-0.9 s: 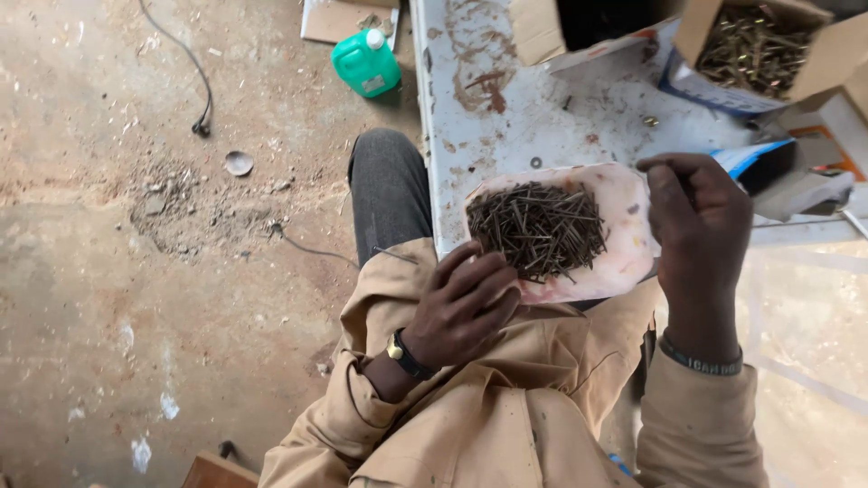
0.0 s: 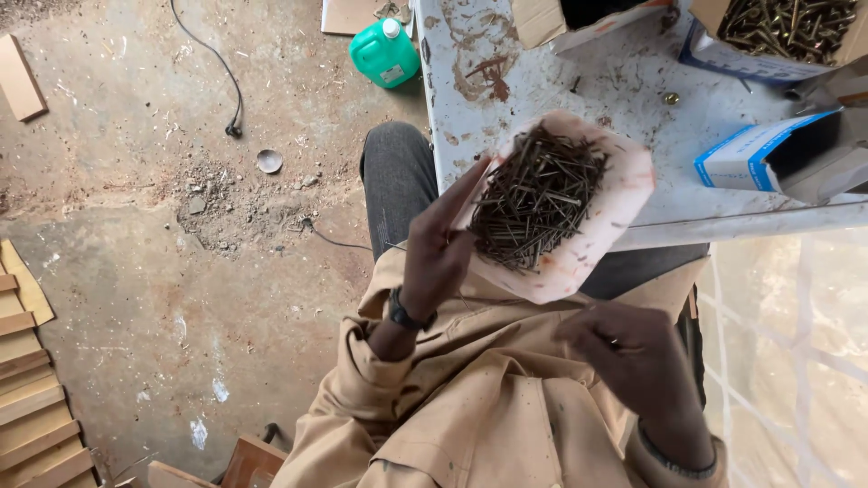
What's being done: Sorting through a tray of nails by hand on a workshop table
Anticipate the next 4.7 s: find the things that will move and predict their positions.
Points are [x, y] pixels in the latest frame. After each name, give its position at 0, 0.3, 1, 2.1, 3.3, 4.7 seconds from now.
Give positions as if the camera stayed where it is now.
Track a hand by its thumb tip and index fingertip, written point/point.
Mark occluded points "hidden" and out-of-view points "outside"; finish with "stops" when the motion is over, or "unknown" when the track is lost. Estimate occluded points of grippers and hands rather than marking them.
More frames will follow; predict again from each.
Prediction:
white plastic tray of nails: [553, 206] [558, 215] [554, 217] [556, 215] [539, 213] [533, 219]
left hand: [462, 244]/[485, 166] [487, 233]/[445, 152] [540, 322]/[472, 229] [532, 316]/[479, 229] [526, 317]/[466, 228] [526, 321]/[474, 233]
right hand: [563, 321]/[562, 329] [589, 181]/[578, 158] [581, 224]/[581, 217] [689, 180]/[646, 200] [530, 194]/[516, 183] [605, 201]/[603, 211]

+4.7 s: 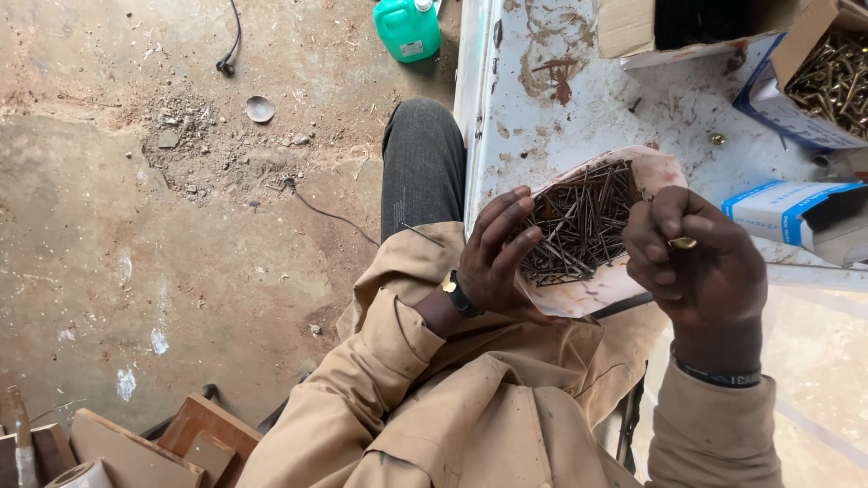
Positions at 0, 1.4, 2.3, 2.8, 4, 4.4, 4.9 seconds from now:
white plastic tray of nails: [595, 230] [605, 230] [603, 231] [610, 227] [602, 225] [606, 230] [619, 231]
small brass screws: [682, 244] hidden [691, 224] hidden [678, 257] hidden hidden
left hand: [560, 329]/[535, 233] [554, 309]/[531, 226] [556, 331]/[533, 231] [559, 325]/[523, 217] [551, 327]/[524, 219] [562, 327]/[531, 221] [606, 345]/[558, 299]
right hand: [674, 227]/[669, 237] [552, 222]/[565, 213] [702, 215]/[692, 218] [552, 233]/[556, 235] [680, 242]/[669, 248] [731, 234]/[713, 259] [638, 317]/[634, 315]

